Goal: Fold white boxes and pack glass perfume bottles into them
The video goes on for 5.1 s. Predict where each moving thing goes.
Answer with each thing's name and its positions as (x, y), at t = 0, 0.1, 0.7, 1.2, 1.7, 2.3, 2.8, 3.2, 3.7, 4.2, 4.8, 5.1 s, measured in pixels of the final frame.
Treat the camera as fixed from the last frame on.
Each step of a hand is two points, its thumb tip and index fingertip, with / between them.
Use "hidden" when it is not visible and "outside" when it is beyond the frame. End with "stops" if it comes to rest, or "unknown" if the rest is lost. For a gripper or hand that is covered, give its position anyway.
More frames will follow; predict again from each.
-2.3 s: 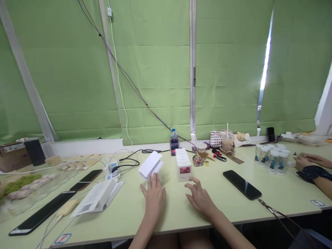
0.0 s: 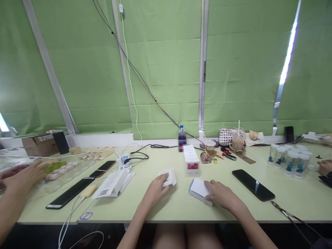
plain white folded paper insert: (201, 190) (202, 191) (220, 189) stops
white perfume carton with yellowish picture: (168, 178) (170, 176) (178, 183) (185, 187) (180, 183) (182, 187) (185, 187) (188, 183) (190, 187) (191, 207) (185, 195) (188, 194)
left hand: (165, 186)/(170, 175) (162, 183)/(169, 174) (169, 176)/(170, 177) (177, 189)/(176, 172) (169, 182)/(174, 178) (172, 187)/(179, 181) (178, 189)/(182, 182) (178, 186)/(181, 177) (184, 205)/(183, 180) (187, 222)/(191, 180) (189, 211)/(185, 183) (191, 216)/(184, 183)
right hand: (208, 196)/(205, 187) (208, 194)/(206, 187) (196, 191)/(192, 171) (199, 197)/(189, 175) (197, 184)/(189, 172) (193, 196)/(182, 184) (198, 178)/(191, 174) (202, 174)/(197, 169) (203, 173)/(198, 172) (194, 185)/(192, 191) (192, 189)/(189, 175) (195, 187)/(188, 173)

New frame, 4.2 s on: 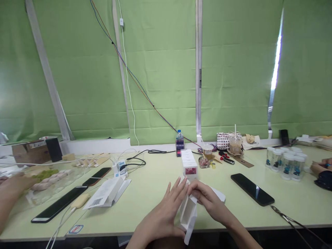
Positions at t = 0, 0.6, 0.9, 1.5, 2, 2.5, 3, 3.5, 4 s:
plain white folded paper insert: (216, 196) (216, 196) (216, 196) (216, 196) (205, 196) (203, 194) stops
white perfume carton with yellowish picture: (189, 214) (183, 201) (186, 200) (180, 201) (175, 202) (178, 196) stops
left hand: (186, 232)/(189, 185) (187, 219)/(182, 189) (189, 224)/(182, 188) (188, 229)/(183, 188) (161, 201)/(182, 192) (169, 204)/(174, 179) (174, 204)/(177, 188) (176, 197)/(181, 186) (177, 197)/(181, 190)
right hand: (192, 189)/(190, 197) (190, 194)/(186, 179) (193, 192)/(186, 178) (186, 195)/(180, 181) (205, 194)/(200, 179) (208, 208)/(201, 181) (207, 209)/(201, 183) (206, 206)/(199, 187) (213, 211)/(202, 186)

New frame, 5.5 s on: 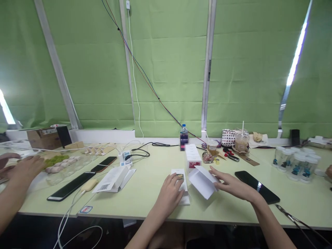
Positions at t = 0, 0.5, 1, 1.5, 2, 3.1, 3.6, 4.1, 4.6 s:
plain white folded paper insert: (203, 183) (186, 184) (181, 187) (181, 187) stops
left hand: (183, 189)/(186, 182) (183, 192)/(184, 173) (190, 197)/(179, 172) (190, 199)/(178, 171) (190, 201)/(180, 172) (186, 205)/(183, 171) (187, 203)/(181, 173) (188, 201)/(182, 173) (189, 199)/(181, 172)
right hand: (214, 182)/(210, 167) (209, 190)/(196, 170) (189, 209)/(184, 174) (189, 209)/(183, 175) (190, 218)/(182, 176) (190, 216)/(183, 176) unknown

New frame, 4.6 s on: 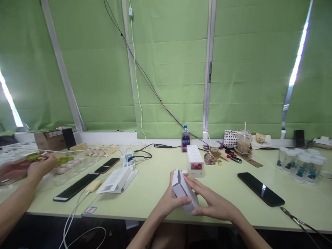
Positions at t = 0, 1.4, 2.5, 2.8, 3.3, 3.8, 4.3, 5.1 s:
left hand: (191, 199)/(184, 173) (192, 201)/(185, 174) (192, 200)/(186, 173) (193, 203)/(186, 174) (194, 203)/(185, 174) (194, 203)/(186, 174) (193, 208)/(185, 174) (193, 200)/(183, 174)
right hand: (193, 216)/(185, 177) (192, 215)/(185, 178) (195, 223)/(186, 178) stops

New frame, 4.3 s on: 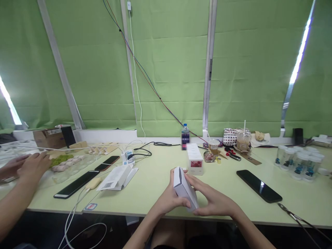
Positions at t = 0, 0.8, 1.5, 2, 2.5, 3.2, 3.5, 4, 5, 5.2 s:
plain white folded paper insert: (185, 188) (184, 188) (183, 189) (188, 187) (206, 185) (213, 193) stops
white perfume carton with yellowish picture: hidden hidden hidden hidden (181, 184) (186, 184) (191, 179) (194, 180) (196, 185) (196, 184)
left hand: (192, 205)/(185, 172) (192, 197)/(182, 172) (192, 199)/(182, 169) (190, 199)/(183, 168) (180, 193)/(176, 174) (179, 181)/(180, 173) (182, 180)/(180, 170) (189, 188)/(185, 169) (192, 195)/(184, 163) (191, 194)/(184, 164)
right hand: (196, 216)/(186, 175) (194, 217)/(184, 176) (194, 217)/(185, 176) (204, 204)/(190, 173) (207, 195)/(201, 176) (199, 189)/(189, 177) (203, 172)/(196, 167) (206, 168)/(202, 166) (207, 173)/(201, 174) (208, 177)/(206, 186)

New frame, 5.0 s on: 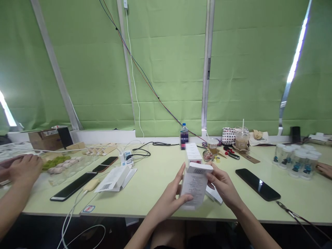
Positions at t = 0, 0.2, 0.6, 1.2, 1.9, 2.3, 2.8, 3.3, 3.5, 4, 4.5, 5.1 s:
white perfume carton with yellowish picture: (195, 185) (195, 184) (196, 183) (197, 177) (193, 178) stops
left hand: (192, 195)/(183, 163) (190, 194)/(183, 164) (186, 190)/(182, 165) (183, 189)/(185, 175) (182, 185)/(175, 163) (185, 188)/(177, 164) (182, 185)/(177, 164) (182, 184)/(178, 164) (181, 184)/(177, 164) (181, 183)/(178, 165) (182, 186)/(182, 170) (179, 186)/(179, 175)
right hand: (206, 173)/(200, 174) (207, 176)/(205, 186) (207, 184)/(202, 189) (206, 178)/(202, 179) (204, 181)/(199, 181) (205, 180)/(201, 181) (204, 180)/(199, 180) (204, 181)/(198, 180) (203, 182)/(197, 181) (202, 183)/(196, 182) (203, 180)/(197, 180) (205, 187)/(198, 183)

